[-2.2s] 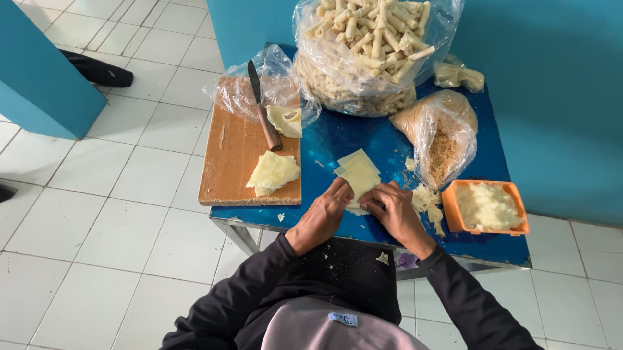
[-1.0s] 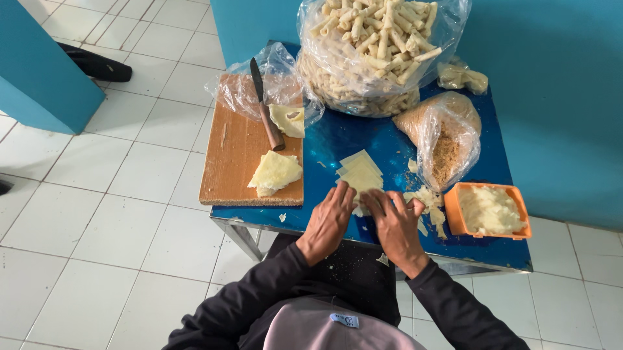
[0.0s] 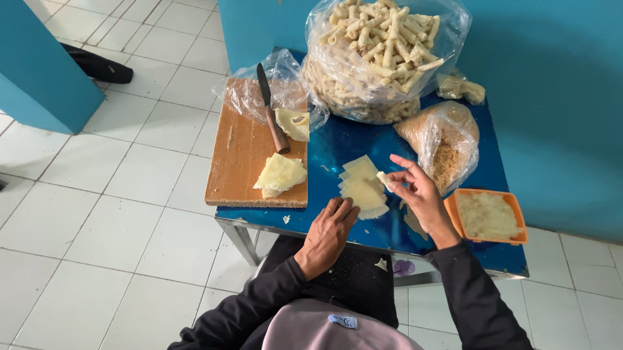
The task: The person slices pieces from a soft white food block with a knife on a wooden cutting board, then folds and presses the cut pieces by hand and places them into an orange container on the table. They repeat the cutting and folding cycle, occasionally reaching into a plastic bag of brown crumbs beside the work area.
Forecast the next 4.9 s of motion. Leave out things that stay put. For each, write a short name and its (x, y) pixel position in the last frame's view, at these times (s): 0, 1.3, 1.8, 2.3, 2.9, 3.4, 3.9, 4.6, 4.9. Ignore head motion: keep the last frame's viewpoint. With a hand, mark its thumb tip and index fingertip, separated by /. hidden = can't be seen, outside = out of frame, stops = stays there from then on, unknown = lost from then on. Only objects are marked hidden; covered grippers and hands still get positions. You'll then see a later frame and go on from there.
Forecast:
left hand: (348, 226)/(357, 208) (344, 209)/(339, 202) (348, 209)/(342, 198) (353, 205)/(353, 197) (352, 212)/(357, 197) (352, 211)/(358, 196) (348, 209)/(357, 203) (353, 198)/(356, 196) (355, 211)/(357, 200)
right hand: (389, 184)/(391, 158) (443, 166)/(438, 168) (447, 165)/(441, 171) (377, 195)/(376, 195) (400, 224)/(370, 204) (383, 210)/(389, 206) (377, 219)/(370, 207) (368, 201)/(366, 197) (368, 212)/(367, 200)

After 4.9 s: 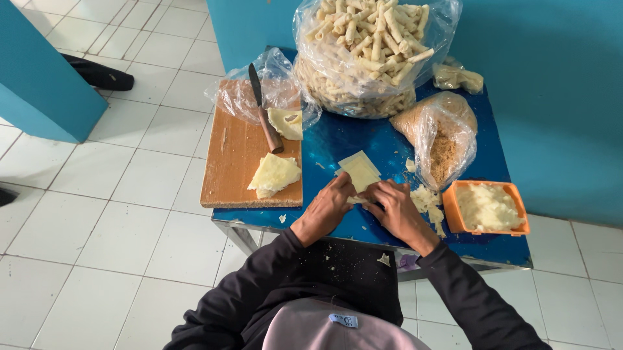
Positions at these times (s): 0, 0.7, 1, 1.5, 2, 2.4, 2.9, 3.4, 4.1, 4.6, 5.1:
thin pale pastry wrapper: (358, 197) (359, 197) (359, 195) (359, 194) (361, 195) (360, 196) (360, 196) (357, 197) (358, 195) (360, 189) (356, 180)
left hand: (352, 207)/(353, 196) (353, 200)/(354, 194) (355, 193)/(353, 194) (351, 193)/(351, 192) (353, 193)/(351, 192) (353, 193)/(351, 192) (353, 192)/(350, 191) (356, 204)/(353, 195) (357, 196)/(354, 192) (354, 194)/(354, 188) (345, 202)/(349, 183)
right hand: (365, 207)/(364, 196) (363, 202)/(364, 194) (361, 200)/(364, 194) (362, 197)/(362, 191) (371, 206)/(361, 198) (373, 208)/(358, 200) (373, 206)/(363, 201) (360, 199)/(363, 197) (361, 198)/(360, 193) (363, 196)/(363, 187) (379, 186)/(357, 161)

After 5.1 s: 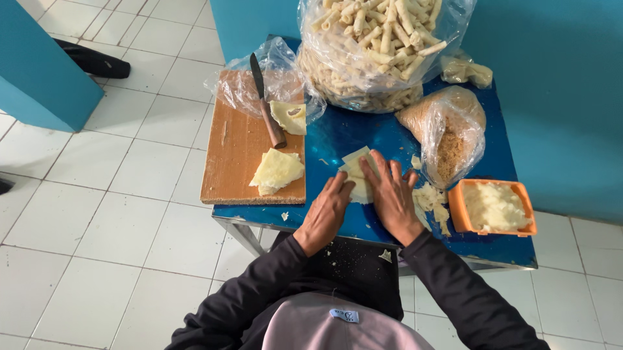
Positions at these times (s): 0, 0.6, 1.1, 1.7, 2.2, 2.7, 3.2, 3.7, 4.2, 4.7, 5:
thin pale pastry wrapper: (359, 176) (400, 141) hidden hidden hidden hidden hidden hidden hidden hidden hidden
left hand: (348, 199)/(353, 181) (344, 203)/(355, 188) (349, 196)/(339, 188) (345, 194)/(339, 186) (344, 190)/(343, 181) (355, 194)/(350, 178) (352, 205)/(353, 181) (353, 202)/(355, 190) stops
right hand: (383, 183)/(361, 157) (398, 140)/(408, 107) (467, 73)/(461, 78) (449, 151)/(444, 158) (378, 178)/(373, 180) (386, 200)/(366, 182) (401, 210)/(381, 199) (383, 194)/(387, 188) (376, 202)/(381, 190) (379, 192)/(376, 188) (373, 202)/(372, 180)

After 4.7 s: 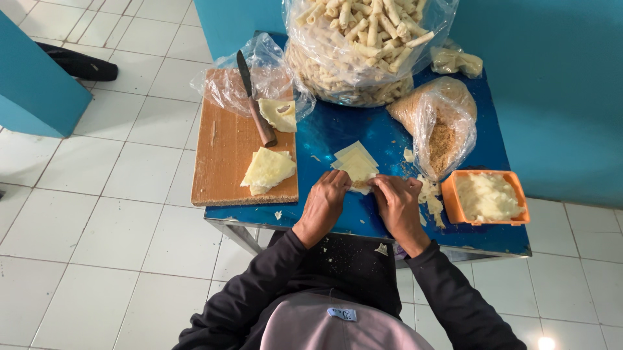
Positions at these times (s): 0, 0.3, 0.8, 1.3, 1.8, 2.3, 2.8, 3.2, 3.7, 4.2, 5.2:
thin pale pastry wrapper: (361, 181) (359, 181) (358, 180) (355, 183) (355, 177) (356, 176) (353, 171) (352, 164) (381, 143) (391, 139) hidden
left hand: (345, 185)/(345, 185) (346, 183)/(346, 184) (348, 184)/(349, 180) (349, 185)/(349, 181) (347, 177)/(347, 176) (353, 182)/(350, 173) (339, 188)/(345, 169) (339, 197)/(348, 179) (337, 198)/(348, 180) (338, 199)/(348, 179) (341, 182)/(332, 174)
right hand: (373, 186)/(370, 182) (368, 196)/(366, 174) (364, 181)/(365, 176) (358, 187)/(359, 180) (357, 182)/(360, 178) (356, 181)/(358, 174) (372, 183)/(355, 165) (363, 158)/(350, 130) (387, 142)/(383, 118) (399, 136)/(388, 120) (448, 141)/(448, 150)

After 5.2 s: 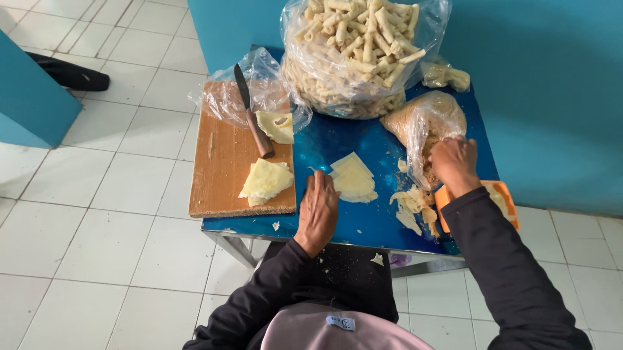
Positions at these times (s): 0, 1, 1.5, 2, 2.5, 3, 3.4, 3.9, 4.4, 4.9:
left hand: (337, 193)/(328, 185) (336, 193)/(329, 175) (332, 190)/(327, 173) (333, 193)/(341, 176) (351, 190)/(347, 171) (351, 198)/(351, 188) (341, 186)/(349, 183) (348, 186)/(347, 185) (346, 179)/(346, 179) (347, 184)/(345, 179)
right hand: (440, 153)/(440, 161) (355, 188)/(350, 184) (392, 206)/(367, 190) (371, 193)/(377, 192) (369, 199)/(364, 193) (364, 185)/(367, 182) (362, 189)/(359, 186) (358, 193)/(359, 186) (356, 187)/(359, 180) (363, 190)/(359, 176)

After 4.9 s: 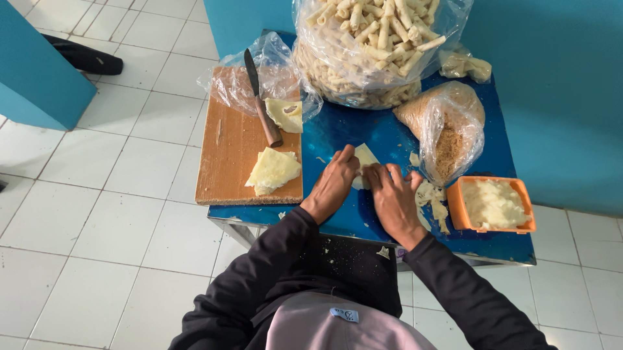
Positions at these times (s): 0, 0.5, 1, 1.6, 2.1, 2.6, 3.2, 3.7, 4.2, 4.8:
thin pale pastry wrapper: (362, 170) (362, 160) (382, 144) hidden hidden hidden hidden hidden hidden hidden
left hand: (355, 176)/(354, 171) (343, 191)/(353, 175) (344, 191)/(352, 175) (341, 189)/(349, 172) (341, 177)/(337, 171) (340, 175)/(338, 172) (354, 175)/(350, 167) (353, 185)/(360, 170) (356, 188)/(360, 173) (361, 194)/(360, 176)
right hand: (371, 183)/(368, 168) (378, 159)/(362, 132) (380, 142)/(385, 118) outside (441, 151)/(439, 156) (448, 145)/(448, 153) (369, 176)/(366, 171) (401, 202)/(378, 177) (383, 181)/(389, 179) (382, 182)/(376, 176)

